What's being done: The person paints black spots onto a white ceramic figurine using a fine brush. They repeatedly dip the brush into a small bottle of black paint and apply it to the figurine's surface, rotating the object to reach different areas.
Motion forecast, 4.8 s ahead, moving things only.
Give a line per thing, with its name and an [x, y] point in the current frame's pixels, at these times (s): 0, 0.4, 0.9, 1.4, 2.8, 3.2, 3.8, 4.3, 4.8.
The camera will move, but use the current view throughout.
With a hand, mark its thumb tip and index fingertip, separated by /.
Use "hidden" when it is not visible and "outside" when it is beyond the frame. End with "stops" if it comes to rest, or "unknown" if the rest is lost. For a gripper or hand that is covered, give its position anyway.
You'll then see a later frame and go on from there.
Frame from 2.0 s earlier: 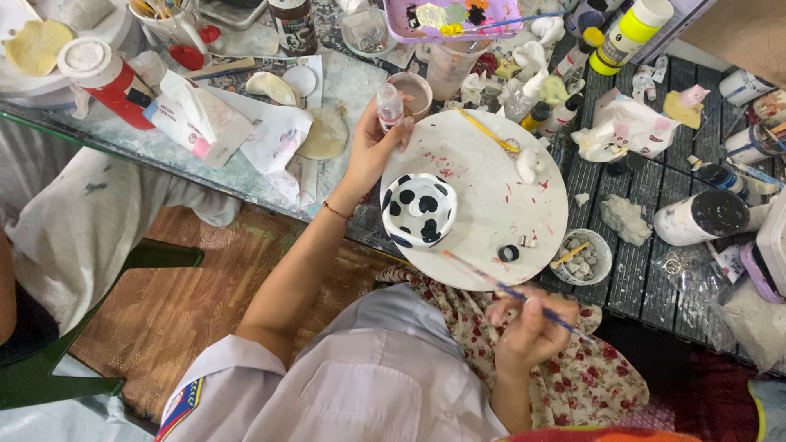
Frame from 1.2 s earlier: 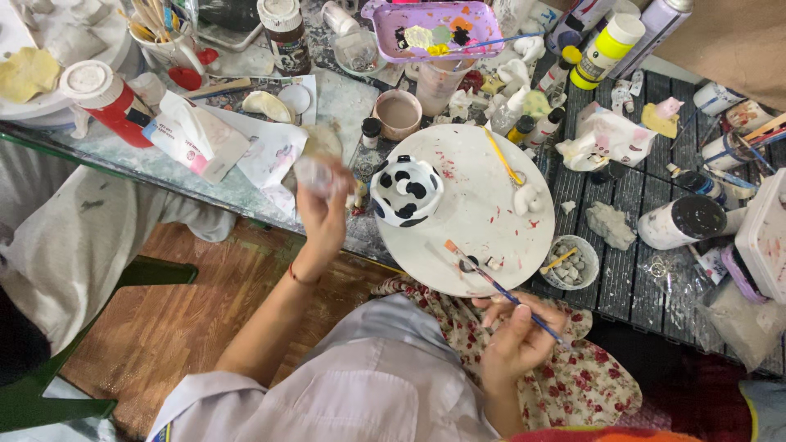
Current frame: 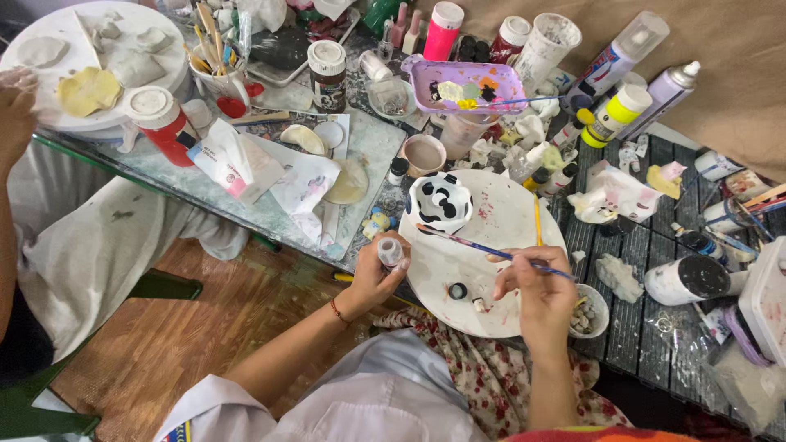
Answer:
blue-handled paintbrush: [494, 252] [488, 268] [486, 267] [501, 269] [497, 272] [511, 283] [504, 277] [485, 257] [514, 266]
right hand: [521, 258]/[521, 255] [499, 284]/[504, 279] [504, 286]/[513, 279] [517, 286]/[526, 281] [512, 292]/[520, 287] [522, 299]/[532, 294] [520, 295]/[532, 294] [506, 271]/[516, 273] [540, 276]/[548, 278]

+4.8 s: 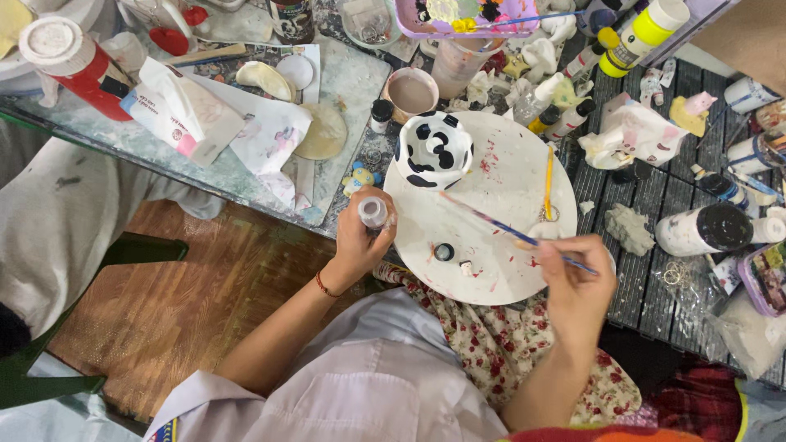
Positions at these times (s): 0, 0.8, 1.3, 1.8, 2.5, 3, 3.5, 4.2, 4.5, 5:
small clear plastic bottle: [372, 214] [374, 215] [377, 214] [379, 219] [374, 215] [364, 202] [350, 243] [473, 239] [486, 254] [483, 244]
blue-handled paintbrush: [516, 233] [479, 230] [498, 239] [521, 242] [504, 241] [536, 229] [544, 236] [598, 337] [568, 319] [583, 297]
left hand: [395, 217]/[385, 204] [397, 218]/[385, 205] [399, 218]/[388, 205] [401, 221]/[390, 207] [397, 220]/[388, 206] [382, 200]/[374, 192] [379, 231]/[378, 227] [452, 247]/[479, 214] [464, 260]/[496, 229] [462, 253]/[489, 218]
right hand: [544, 245]/[553, 248] [498, 245]/[509, 244] [518, 254]/[528, 253] [544, 257]/[553, 258] [524, 254]/[535, 254] [561, 245]/[571, 248] [567, 255]/[576, 256] [650, 369]/[647, 361] [581, 333]/[589, 330] [649, 320]/[634, 323]

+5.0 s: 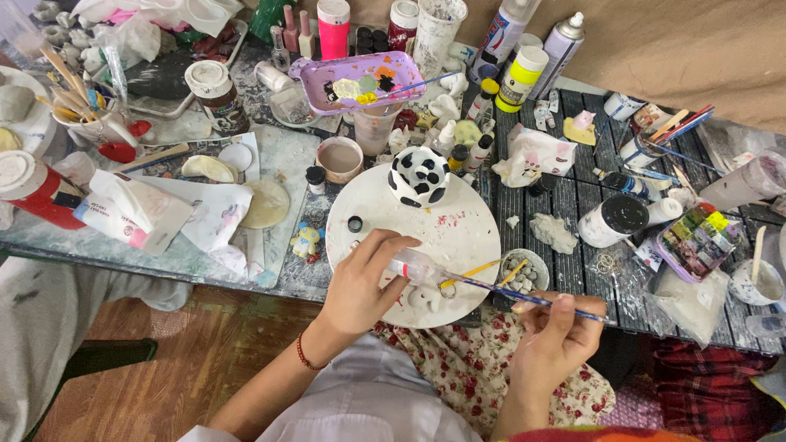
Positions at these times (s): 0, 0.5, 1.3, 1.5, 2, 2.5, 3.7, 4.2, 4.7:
small clear plastic bottle: [416, 266] [356, 269] [381, 285] [382, 287] stops
blue-handled paintbrush: [516, 295] [482, 236] [446, 225] [464, 225] [445, 222] [458, 234] [445, 230] [461, 228] [468, 228]
left hand: [403, 279]/[414, 243] [377, 275]/[371, 258] [396, 292]/[386, 270] [396, 295]/[386, 272] [399, 300]/[391, 276] stops
right hand: [570, 300]/[561, 306] [508, 244]/[510, 248] [459, 238]/[461, 231] [484, 234]/[484, 229] [453, 230]/[455, 223] [476, 245]/[477, 239] [459, 239]/[463, 232] [481, 238]/[481, 232] [487, 237]/[487, 232]

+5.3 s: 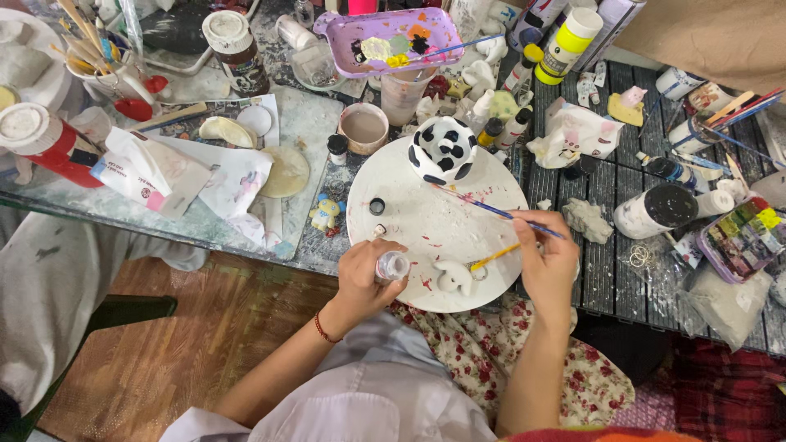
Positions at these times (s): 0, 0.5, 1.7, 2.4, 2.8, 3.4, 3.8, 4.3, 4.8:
small clear plastic bottle: [392, 266] [380, 260] [353, 252] [353, 250] [348, 252] [350, 221] [342, 216] stops
blue-handled paintbrush: [504, 214] [508, 213] [507, 218] [497, 220] [506, 226] [518, 228] [516, 236] [515, 216] [526, 220]
left hand: [405, 272]/[399, 250] [397, 262]/[389, 246] [378, 247]/[372, 233] [377, 245]/[373, 233] [377, 244]/[371, 231] [372, 221]/[366, 209] [369, 213]/[364, 204] stops
right hand: [517, 222]/[518, 216] [525, 223]/[527, 218] [525, 229]/[528, 226] [524, 227]/[525, 227] [533, 233]/[535, 233] [541, 239]/[542, 238] [545, 246]/[542, 247] [540, 225]/[543, 225] [555, 228]/[553, 231]

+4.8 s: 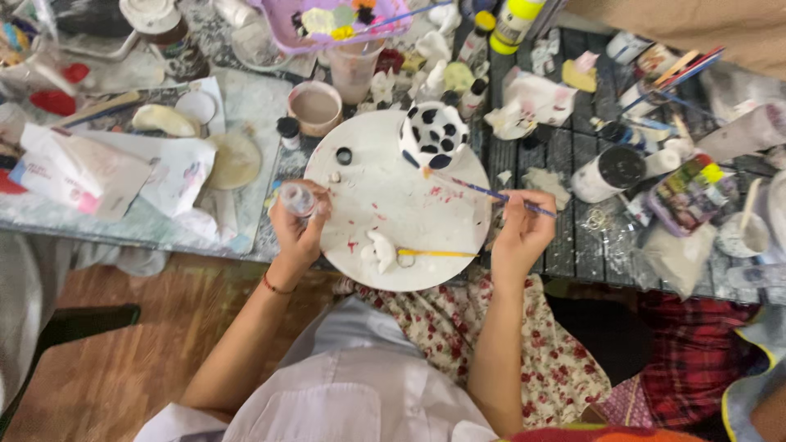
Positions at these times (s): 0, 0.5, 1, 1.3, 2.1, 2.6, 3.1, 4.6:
small clear plastic bottle: [297, 200] [297, 195] [294, 192] [284, 195] [333, 208] [385, 221] [401, 227] [431, 252]
blue-handled paintbrush: [489, 192] [498, 200] [549, 232] [488, 185] [404, 189] [457, 236] [470, 257] [507, 276]
small black bottle cap: [344, 156] [344, 156] [344, 156] [344, 156] [372, 188] [426, 215] [438, 222] [477, 251]
left hand: [328, 190]/[322, 184] [329, 191]/[323, 182] [324, 191]/[322, 182] [314, 195]/[308, 180] [349, 225]/[342, 191] [389, 244]/[382, 213] [404, 248]/[397, 215] [435, 283]/[445, 267]
right hand: [517, 197]/[516, 200] [531, 207]/[528, 211] [568, 257]/[568, 246] [416, 215]/[427, 213] [384, 207]/[379, 175] [428, 241]/[428, 201] [441, 244]/[440, 202] [495, 268]/[477, 235]

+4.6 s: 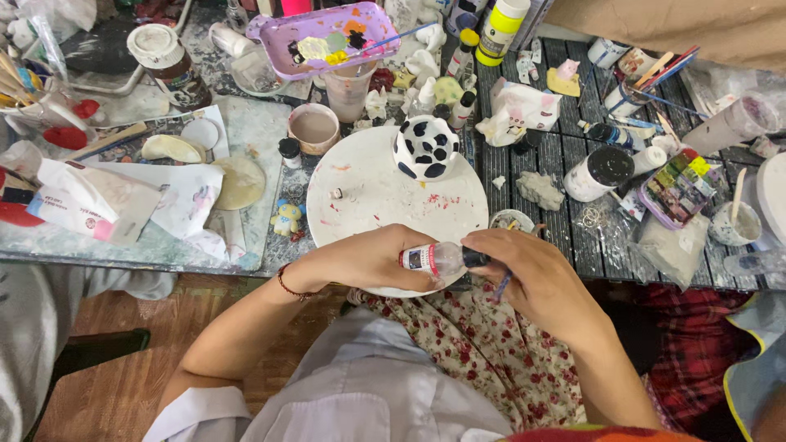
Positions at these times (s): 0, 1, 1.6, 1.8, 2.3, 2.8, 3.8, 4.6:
small clear plastic bottle: [431, 259] [419, 241] [461, 259] [468, 260] [472, 266] [470, 268] [508, 290] [521, 286]
blue-handled paintbrush: [506, 280] [489, 246] [514, 238] [521, 254] [541, 302] [564, 312] [610, 332] [594, 337]
small black bottle cap: [475, 257] [447, 239] hidden hidden hidden [461, 246] stops
left hand: [436, 289]/[445, 274] [422, 265]/[427, 234] [464, 289]/[464, 248] [474, 288]/[468, 251] [470, 289]/[468, 247] [470, 299]/[478, 270] [506, 306]/[517, 280] [514, 308]/[531, 282]
right hand: [494, 273]/[474, 241] [446, 257]/[448, 227] [473, 255]/[469, 222] [526, 242]/[532, 232] [502, 274]/[517, 264] [524, 282]/[538, 277] [574, 299]/[585, 297] [540, 295]/[560, 285]

